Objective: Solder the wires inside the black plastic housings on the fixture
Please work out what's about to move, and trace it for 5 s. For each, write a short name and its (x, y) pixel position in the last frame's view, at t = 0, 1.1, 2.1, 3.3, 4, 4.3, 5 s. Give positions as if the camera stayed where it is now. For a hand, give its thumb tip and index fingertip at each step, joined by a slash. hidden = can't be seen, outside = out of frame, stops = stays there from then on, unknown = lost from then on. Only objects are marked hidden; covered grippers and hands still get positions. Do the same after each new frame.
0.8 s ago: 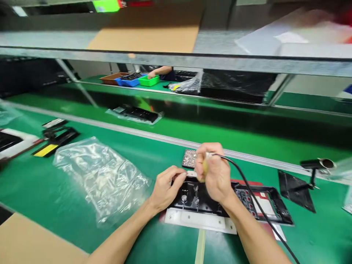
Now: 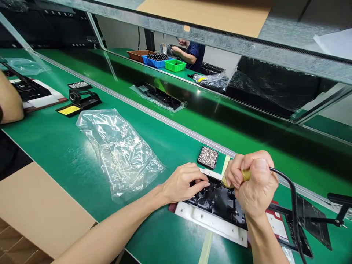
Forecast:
right hand: (258, 157)/(247, 170) (265, 156)/(253, 171) (267, 157)/(253, 172) (266, 157)/(254, 174) (263, 158)/(254, 174) (264, 158)/(253, 175) (267, 159)/(252, 175)

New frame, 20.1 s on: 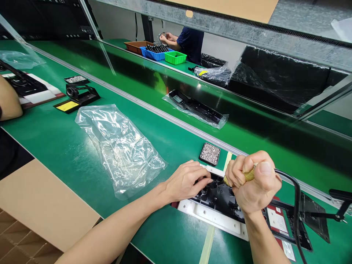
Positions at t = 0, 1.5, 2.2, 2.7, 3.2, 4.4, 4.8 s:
yellow-handled soldering iron with black cord: (243, 176) (243, 176) (243, 175) (244, 176) (247, 177) (253, 179) (250, 180)
right hand: (262, 158)/(249, 173) (260, 156)/(249, 173) (260, 155)/(249, 172) (257, 158)/(246, 172) (261, 163)/(252, 180) (282, 157)/(263, 179) (279, 160)/(256, 183)

